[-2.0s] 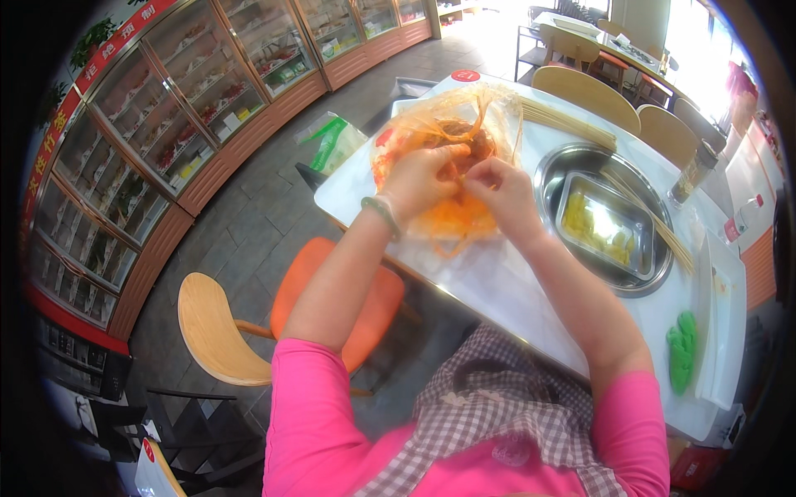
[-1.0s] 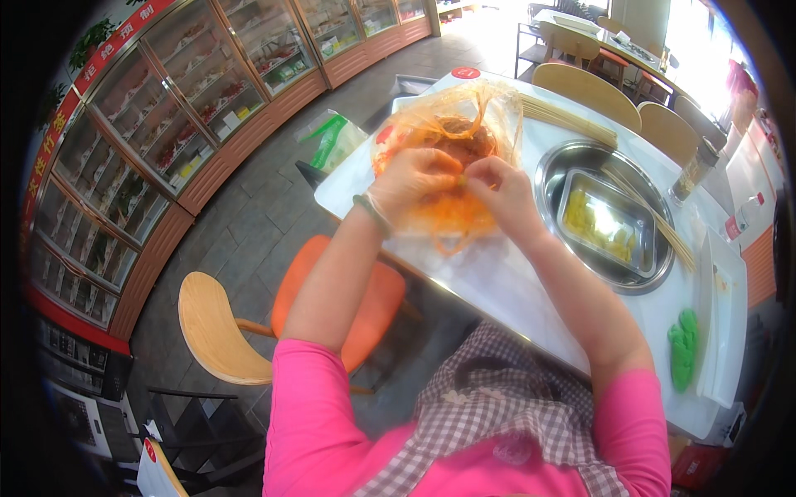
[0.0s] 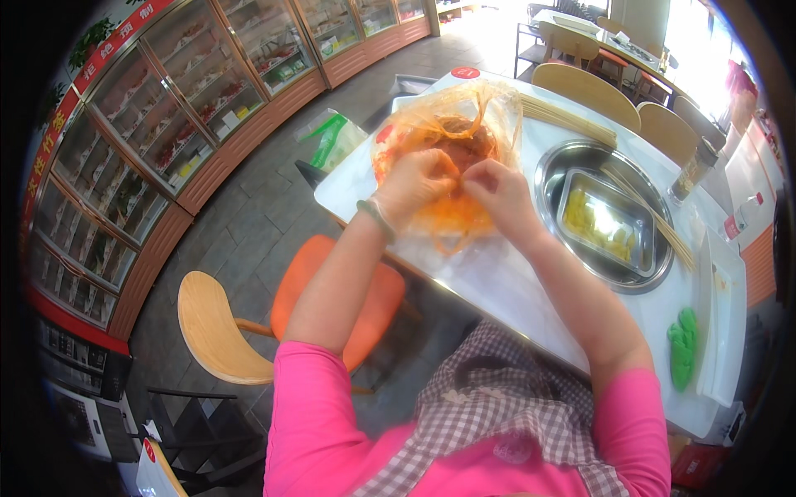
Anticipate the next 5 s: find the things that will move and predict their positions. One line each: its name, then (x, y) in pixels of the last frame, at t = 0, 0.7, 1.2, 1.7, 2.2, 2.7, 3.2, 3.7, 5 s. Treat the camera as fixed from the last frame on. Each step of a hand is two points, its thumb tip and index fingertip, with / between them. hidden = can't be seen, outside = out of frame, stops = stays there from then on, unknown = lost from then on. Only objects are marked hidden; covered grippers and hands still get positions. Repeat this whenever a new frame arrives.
green cloth: (683, 347) (683, 347) (683, 347) (683, 347) (683, 347) (683, 347) (694, 330) (686, 322) hidden
marinated meat slice: (454, 181) (453, 183) (455, 185) (457, 183) (461, 179) (451, 165) (506, 140) (611, 144) (623, 125)
yellow-green pickled pepper: hidden hidden hidden hidden (466, 180) (457, 162) (512, 137) (614, 139) (626, 121)
left hand: (457, 184)/(456, 177) (457, 182)/(461, 174) (455, 187)/(459, 178) (462, 180)/(462, 177) (459, 180)/(462, 172) (448, 161)/(453, 157) (500, 135)/(507, 131) (601, 135)/(610, 135) (615, 120)/(618, 118)
right hand: (468, 185)/(469, 178) (467, 188)/(471, 182) (468, 188)/(470, 184) (467, 188)/(471, 185) (482, 178)/(482, 169) (640, 249)/(640, 238) (685, 331)/(692, 324) (672, 343)/(678, 340) (629, 189)/(629, 191)

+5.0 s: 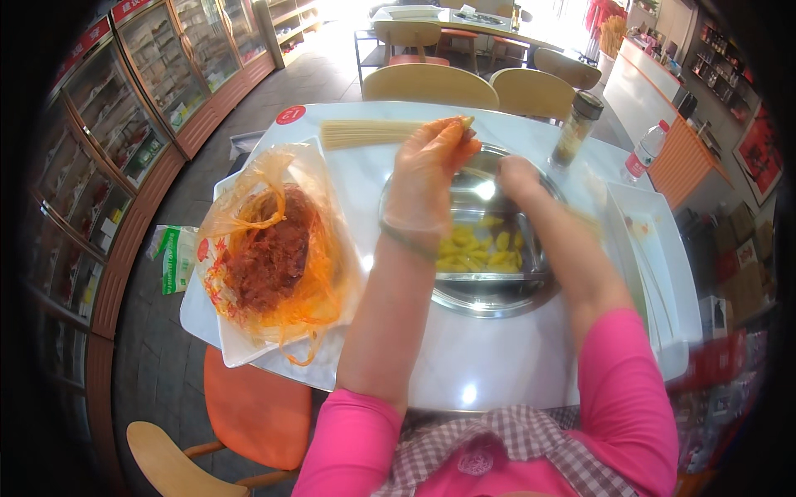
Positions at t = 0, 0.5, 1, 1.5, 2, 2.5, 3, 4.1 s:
marinated meat slice: (465, 128) (463, 121) (504, 135) (510, 143) (507, 146) (510, 146) (553, 165) (568, 180)
yellow-green pickled pepper: (468, 121) (464, 113) (507, 127) (513, 136) (510, 140) (513, 139) (556, 160) (572, 177)
bamboo skewer: hidden hidden (640, 220) (660, 238) (667, 265) (660, 266) (603, 293) (582, 294)
left hand: (452, 126)/(457, 121) (447, 118)/(454, 111) (486, 130)/(498, 125) (494, 135)/(505, 133) (495, 140)/(504, 136) (493, 138)/(505, 134) (535, 158)/(547, 154) (555, 168)/(563, 164)
right hand: (503, 173)/(503, 174) (506, 138)/(507, 139) (661, 180)/(653, 159) (680, 207)/(670, 178) (698, 222)/(691, 191) (703, 221)/(695, 184) (607, 227)/(588, 206) (576, 234)/(557, 225)

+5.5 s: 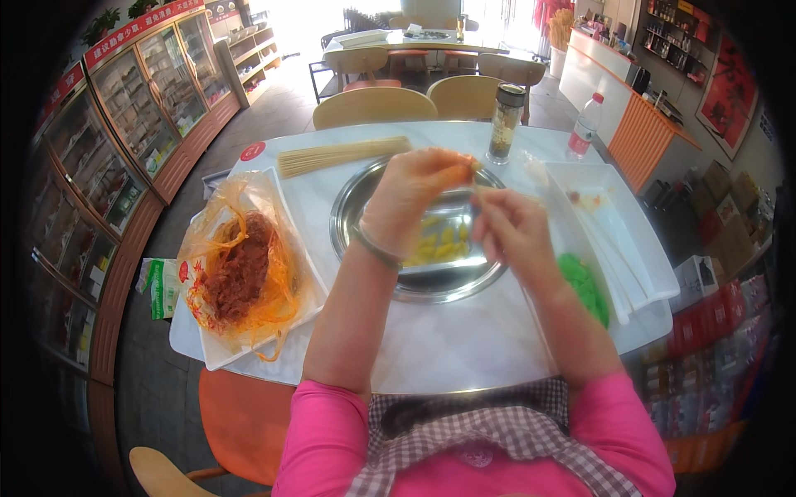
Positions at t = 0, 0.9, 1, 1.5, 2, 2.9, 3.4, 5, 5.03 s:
green cloth: (583, 287) (583, 287) (583, 287) (583, 287) (583, 287) (583, 287) (561, 272) (572, 298) (572, 298)
marinated meat slice: (471, 166) (465, 175) (468, 178) (482, 189) (527, 166) (582, 197) (575, 201) stops
yellow-green pickled pepper: (476, 164) (482, 178) (483, 180) (486, 186) (539, 163) hidden hidden hidden hidden
bamboo skewer: (507, 263) (500, 268) (502, 269) (510, 272) (569, 234) (610, 251) (603, 252) hidden hidden
left hand: (466, 169)/(471, 163) (460, 171)/(464, 170) (463, 172)/(467, 172) (475, 185)/(481, 184) (431, 143)/(449, 159) (427, 142)/(442, 148) (411, 129)/(428, 133) (299, 187)/(305, 184) (285, 201)/(291, 199)
right hand: (486, 205)/(472, 202) (479, 208)/(470, 215) (481, 210)/(473, 218) (494, 204)/(479, 216) (554, 201)/(546, 203) (594, 210)/(597, 208) (548, 285)/(552, 278) (437, 253)/(434, 252) (437, 252)/(434, 251)

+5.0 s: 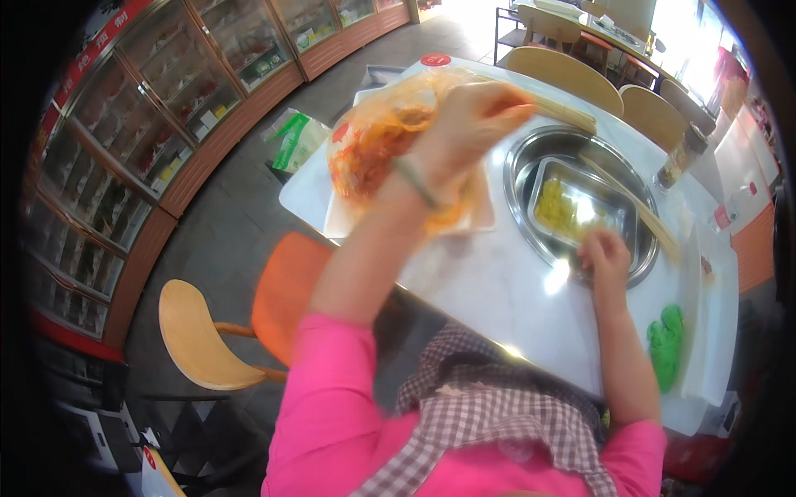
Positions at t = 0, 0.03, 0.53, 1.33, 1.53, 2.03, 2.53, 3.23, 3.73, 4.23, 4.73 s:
marinated meat slice: hidden hidden hidden hidden hidden hidden hidden (390, 149) (383, 157) (392, 164) (404, 163)
yellow-green pickled pepper: hidden hidden hidden hidden hidden hidden hidden hidden hidden (484, 188) (413, 162)
left hand: (532, 110)/(532, 110) (509, 115)/(509, 116) (390, 155)/(395, 137) (380, 141)/(382, 140) (383, 137)/(387, 135) (389, 138)/(387, 141) (377, 164)/(382, 158) (394, 138)/(397, 139) (388, 142)/(391, 140) (388, 151)/(401, 152) (406, 166)/(416, 153)
right hand: (590, 237)/(587, 235) (590, 237)/(588, 234) (587, 234)/(583, 233) (582, 236)/(578, 236) (582, 236)/(578, 236) (582, 236)/(579, 237) (582, 236)/(578, 237) (581, 236)/(577, 237) (582, 234)/(579, 233) (502, 199)/(496, 188) (430, 167)/(433, 161)

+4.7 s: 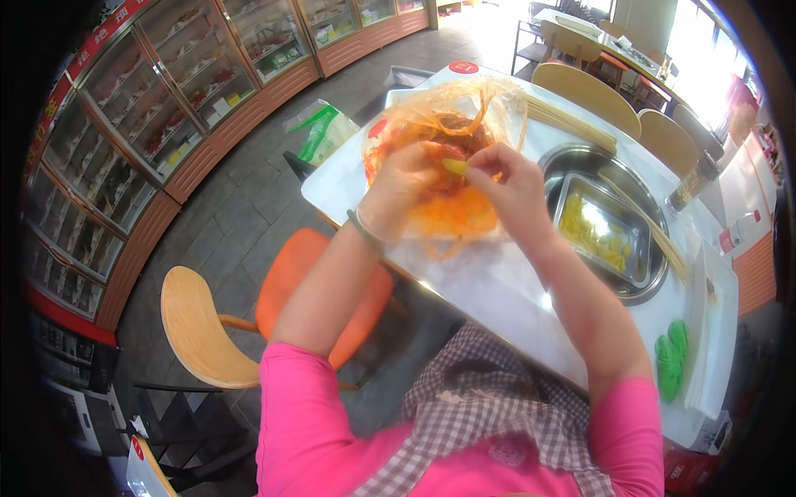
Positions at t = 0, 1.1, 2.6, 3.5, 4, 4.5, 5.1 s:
marinated meat slice: (445, 166) (451, 172) (456, 180) (459, 186) stops
yellow-green pickled pepper: (455, 166) (464, 171) hidden hidden hidden hidden (466, 186)
left hand: (448, 170)/(457, 157) (449, 167)/(454, 164) (456, 182)/(459, 172) (461, 188)/(464, 179) (454, 188)/(460, 177) (448, 176)/(458, 174) (458, 192)/(464, 179)
right hand: (473, 173)/(475, 168) (468, 174)/(477, 171) (475, 186)/(474, 180) (473, 187)/(473, 181) (475, 188)/(475, 183) (481, 190)/(479, 186) (484, 189)/(482, 184)

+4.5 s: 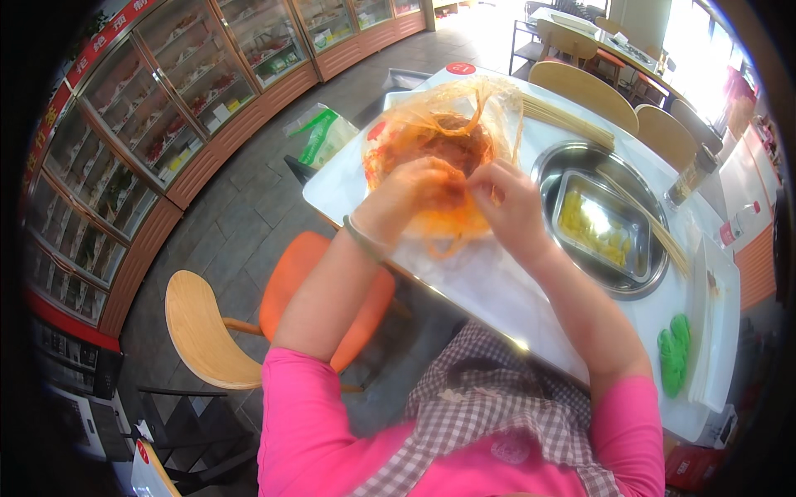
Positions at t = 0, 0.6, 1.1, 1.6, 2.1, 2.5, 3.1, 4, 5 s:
green cloth: (674, 354) (674, 354) (674, 354) (679, 329) (712, 321) stops
marinated meat slice: (458, 185) (459, 185) (456, 168) (573, 144) (645, 131) (626, 129) (632, 127) (644, 135) (674, 163)
yellow-green pickled pepper: hidden (464, 185) (464, 166) (578, 139) (652, 128) (632, 127) (638, 125) (649, 132) (680, 162)
bamboo skewer: hidden hidden hidden hidden hidden hidden hidden (716, 241) (659, 275)
left hand: (445, 176)/(456, 174) (456, 191)/(461, 178) (453, 166)/(459, 163) (566, 138)/(574, 135) (643, 132)/(647, 129) (625, 130)/(628, 125) (626, 125)/(631, 125) (637, 130)/(645, 131) (667, 153)/(675, 158)
right hand: (479, 189)/(476, 185) (482, 188)/(480, 182) (591, 242)/(593, 228) (671, 343)/(675, 345) (664, 243)/(669, 239) (612, 186)/(614, 185) (621, 177)/(619, 173) (736, 214)/(729, 194) (665, 240)/(652, 225)

